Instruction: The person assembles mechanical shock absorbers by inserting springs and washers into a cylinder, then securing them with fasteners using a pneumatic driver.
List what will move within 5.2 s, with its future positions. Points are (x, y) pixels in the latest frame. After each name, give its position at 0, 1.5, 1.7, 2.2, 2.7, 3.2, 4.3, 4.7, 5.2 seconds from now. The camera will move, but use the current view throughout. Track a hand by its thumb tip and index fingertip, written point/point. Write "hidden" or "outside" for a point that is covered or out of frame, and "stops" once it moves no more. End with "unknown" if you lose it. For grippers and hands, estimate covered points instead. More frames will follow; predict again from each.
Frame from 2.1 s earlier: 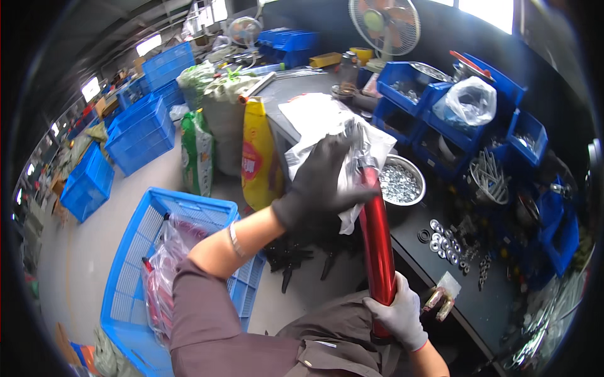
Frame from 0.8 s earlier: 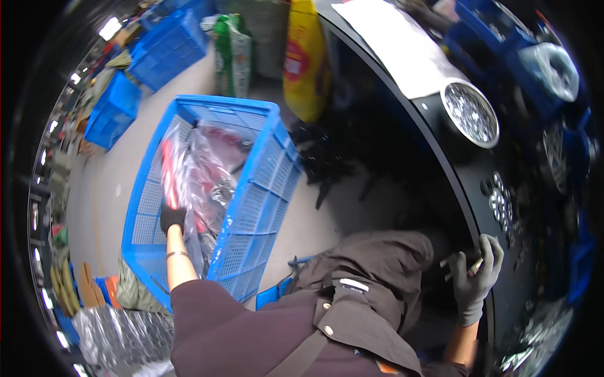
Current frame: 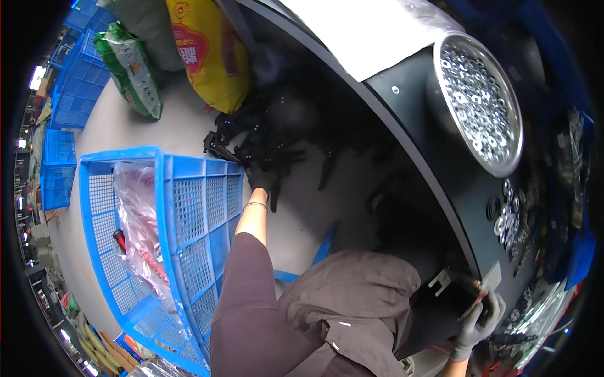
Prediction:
black trigger handle assembly: (264, 174) (475, 276) (492, 269) (531, 269) (546, 249) (526, 312) (546, 300) (555, 280) (549, 285)
small blue sleeve: hidden hidden hidden hidden (540, 251) hidden (527, 320) (528, 308) (515, 320)
long steel rod: hidden hidden hidden hidden hidden (491, 371) (494, 342) (488, 339) (485, 341)
left hand: (284, 167)/(263, 155) (471, 308)/(473, 279) (479, 297)/(476, 284) (513, 290)/(521, 284) (524, 282)/(542, 248) (505, 333)/(518, 314) (531, 324)/(542, 299) (534, 317)/(550, 271) (521, 325)/(546, 276)
right hand: (481, 305)/(492, 295) (447, 330)/(450, 315) (494, 303)/(496, 293) (528, 223)/(528, 218) (539, 260)/(540, 254) (498, 349)/(512, 350) (462, 376)/(473, 372) stops

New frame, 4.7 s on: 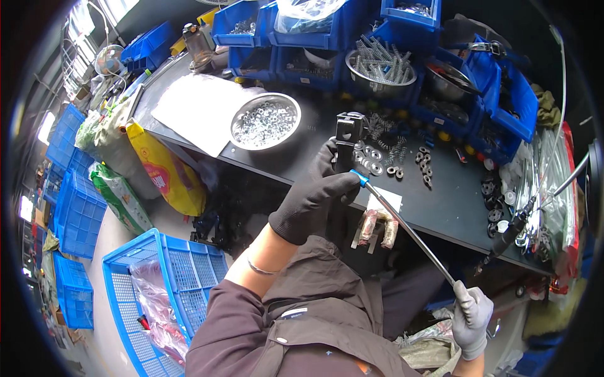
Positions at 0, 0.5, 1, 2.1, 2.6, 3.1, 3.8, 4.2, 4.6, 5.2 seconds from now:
black trigger handle assembly: (347, 141) (353, 149) (355, 152) (332, 155) (247, 144) (355, 176) (348, 160) (350, 168) (343, 178) (331, 174)
small blue sleeve: (360, 178) (360, 196) (362, 197) (352, 191) (274, 172) (373, 211) (397, 181) (365, 181) (351, 189) (344, 190)
long steel rod: (420, 243) (424, 248) (421, 253) (392, 252) (361, 270) (353, 304) stops
left hand: (358, 175)/(357, 143) (358, 191)/(360, 149) (356, 193)/(360, 151) (349, 194)/(345, 160) (274, 178)/(266, 153) (370, 208)/(361, 179) (346, 169)/(354, 166) (358, 194)/(352, 176) (347, 206)/(341, 186) (333, 200)/(333, 190)
right hand: (457, 302)/(454, 285) (463, 299)/(458, 286) (462, 309)/(458, 290) (420, 303)/(416, 284) (390, 307)/(384, 292) (386, 239)/(394, 216) (399, 190)/(401, 180) (363, 187)/(370, 184) (351, 193)/(349, 196) (343, 197)/(343, 193)

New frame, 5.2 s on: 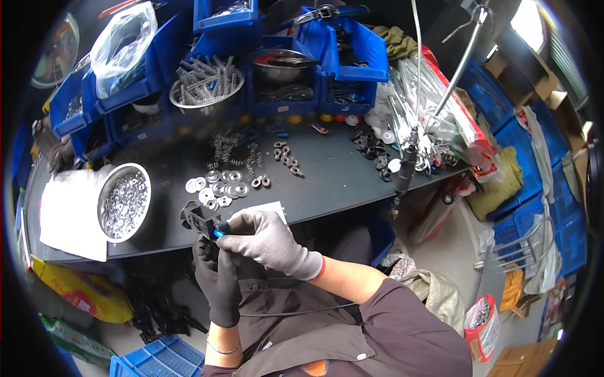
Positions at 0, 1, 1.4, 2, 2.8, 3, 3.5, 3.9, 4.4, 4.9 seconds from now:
black trigger handle assembly: (202, 222) (219, 228) (228, 236) (242, 242) (250, 244) (248, 242) (243, 243) (212, 269) (179, 264) (180, 231)
small blue sleeve: (219, 234) (233, 243) (239, 256) (261, 260) (266, 256) (265, 255) (263, 269) (201, 283) (181, 280) (189, 239)
left hand: (218, 246)/(213, 236) (239, 254)/(233, 238) (244, 265)/(239, 248) (267, 277)/(233, 248) (265, 276)/(245, 254) (266, 275)/(247, 252) (264, 281)/(240, 256) (187, 291)/(221, 268) (166, 285)/(196, 272) (179, 250)/(189, 235)
right hand: (222, 242)/(221, 236) (248, 240)/(243, 241) (269, 214)/(261, 218) (268, 268)/(253, 242) (269, 261)/(264, 240) (267, 258)/(260, 234) (262, 267)/(258, 254) (270, 285)/(253, 270) (276, 194)/(274, 189) (253, 172)/(258, 169)

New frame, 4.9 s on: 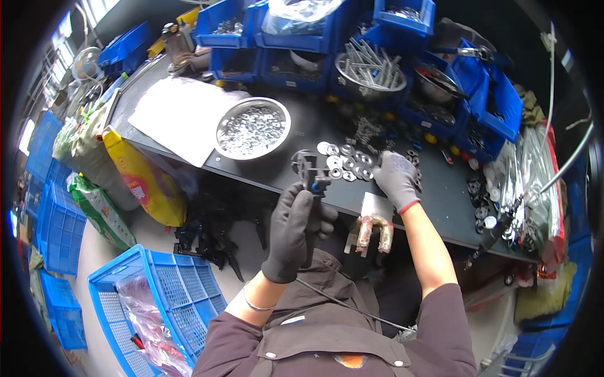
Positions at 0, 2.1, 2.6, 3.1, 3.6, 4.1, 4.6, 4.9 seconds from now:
black trigger handle assembly: (310, 176) (281, 177) (338, 166) (370, 170) (373, 176) (354, 171) (355, 182) (373, 200)
small blue sleeve: (314, 187) (280, 190) (343, 178) (384, 180) (387, 181) hidden hidden hidden
orange and silver release plate: (446, 156) hidden (445, 164) (400, 201) (393, 194) (365, 184) (369, 207) (380, 236)
small metal bushing: hidden hidden hidden hidden hidden hidden (411, 181) (420, 195)
left hand: (302, 191)/(313, 184) (275, 191)/(282, 188) (341, 182)/(342, 179) (384, 189)/(379, 181) (382, 189)/(388, 185) (368, 203)/(359, 172) (371, 228)/(356, 185) (364, 246)/(362, 189)
right hand: (380, 164)/(384, 163) (425, 160)/(427, 151) (444, 167)/(448, 164) (401, 224)/(405, 213) (388, 213)/(394, 205) (381, 215)/(376, 192) (409, 182)/(416, 181) (423, 201)/(424, 200)

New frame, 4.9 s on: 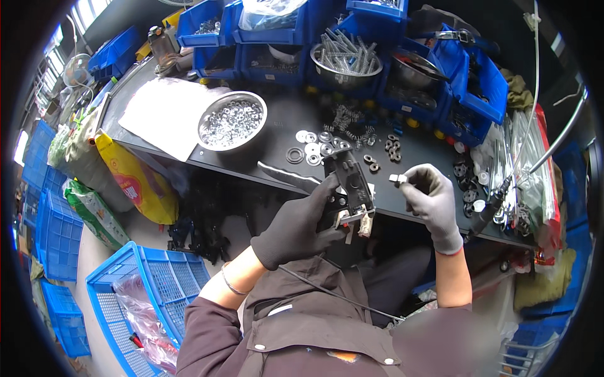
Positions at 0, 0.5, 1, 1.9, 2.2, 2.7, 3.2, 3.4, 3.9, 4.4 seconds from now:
black trigger handle assembly: (346, 184) (364, 212) (359, 218) (236, 191) (249, 188) (257, 174) (280, 158) (292, 156) (292, 154) (291, 147)
long steel rod: (338, 297) (338, 297) (338, 297) (345, 259) (326, 240) (328, 238) (348, 233) (356, 242) (364, 244) (365, 237)
orange and silver release plate: (351, 218) (365, 246) (361, 247) (245, 198) (265, 204) (278, 199) (298, 194) (307, 194) (317, 195) (313, 188)
left hand: (340, 231)/(334, 173) (347, 257)/(360, 199) (342, 261)/(356, 207) (249, 215)/(247, 190) (270, 223)/(255, 194) (279, 218)/(247, 177) (293, 213)/(271, 155) (300, 218)/(282, 153) (304, 211)/(278, 155) (302, 206)/(277, 145)
right hand: (401, 184)/(402, 182) (382, 225)/(378, 208) (380, 225)/(372, 212) (362, 280)/(354, 266) (368, 271)/(346, 252) (356, 268)/(346, 252) (369, 266)/(359, 246) (370, 269)/(362, 248) (375, 274)/(370, 248) (382, 267)/(368, 245)

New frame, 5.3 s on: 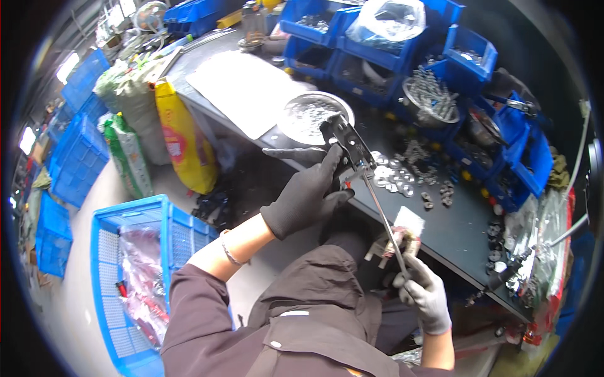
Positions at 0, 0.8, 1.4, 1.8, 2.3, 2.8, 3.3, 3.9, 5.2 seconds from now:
black trigger handle assembly: (346, 144) (289, 273) (291, 238) (282, 229) (275, 204) (279, 198) (291, 182) (292, 167) (364, 158)
small blue sleeve: hidden (299, 276) (301, 247) hidden hidden hidden hidden hidden hidden
long steel rod: (391, 236) (353, 317) (354, 307) (358, 291) (363, 274) (360, 268) (364, 265) (357, 252) (397, 243)
orange and silver release plate: (354, 175) (300, 281) (300, 253) (288, 238) (284, 217) (288, 209) (302, 200) (300, 180) (372, 196)
left hand: (346, 196)/(338, 143) (304, 294)/(292, 274) (301, 264)/(289, 241) (291, 248)/(286, 235) (282, 228)/(274, 203) (287, 222)/(281, 199) (298, 214)/(291, 184) (291, 195)/(294, 167) (351, 203)/(359, 158)
right hand: (406, 283)/(404, 259) (432, 365)/(422, 348) (414, 360)/(403, 357) (447, 348)/(433, 332) (439, 336)/(434, 328) (421, 334)/(419, 321) (418, 333)/(411, 326) (403, 327)/(403, 315) (394, 277)/(397, 255)

